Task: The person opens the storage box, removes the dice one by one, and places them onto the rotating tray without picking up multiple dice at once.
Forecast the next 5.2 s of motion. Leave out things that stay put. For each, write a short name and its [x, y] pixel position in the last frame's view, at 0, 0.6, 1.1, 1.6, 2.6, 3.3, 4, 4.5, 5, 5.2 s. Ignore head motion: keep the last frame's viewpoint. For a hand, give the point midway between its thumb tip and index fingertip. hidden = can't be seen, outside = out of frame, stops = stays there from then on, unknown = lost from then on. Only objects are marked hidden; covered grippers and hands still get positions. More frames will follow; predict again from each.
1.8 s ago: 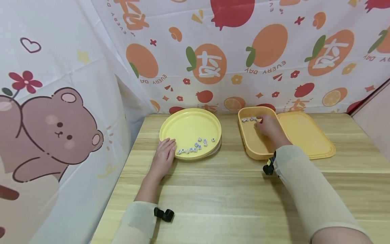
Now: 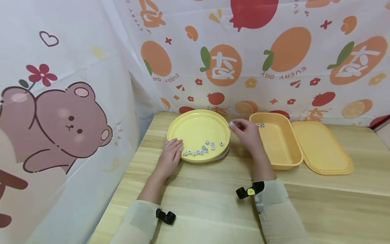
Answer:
small white die: [232, 123] [218, 134] [217, 145] stops
small white die: [263, 125] [263, 125] [263, 125] [263, 125] [263, 125] [263, 131] [229, 127] [203, 140] [191, 149] [191, 149]
right hand: [221, 123] [208, 134] [210, 132] [240, 118] [253, 127] [252, 133] [217, 129] [191, 142] stops

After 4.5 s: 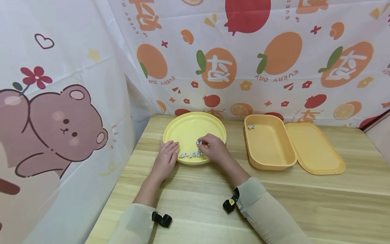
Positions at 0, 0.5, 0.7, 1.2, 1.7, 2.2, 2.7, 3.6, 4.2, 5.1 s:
small white die: [199, 142] [187, 151] stops
small white die: [253, 127] [253, 127] [253, 127] [253, 127] [253, 127] [254, 130] [256, 130] [216, 125] [195, 141] [194, 148]
right hand: [187, 144] [186, 146] [188, 144] [221, 119] [244, 127] [244, 133] [246, 133] [204, 127] [183, 142] [191, 134]

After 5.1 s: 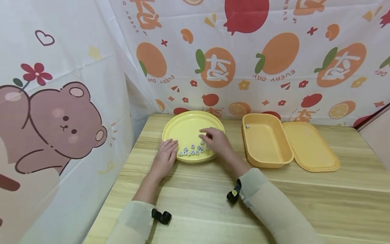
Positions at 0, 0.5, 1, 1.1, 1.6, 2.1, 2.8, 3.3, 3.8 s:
small white die: [247, 126] [247, 126] [247, 126] [248, 126] [248, 132] [247, 119] [213, 130] [213, 136] [219, 130]
right hand: [190, 133] [231, 115] [238, 127] [238, 128] [239, 135] [235, 121] [202, 131] [201, 135] [210, 131]

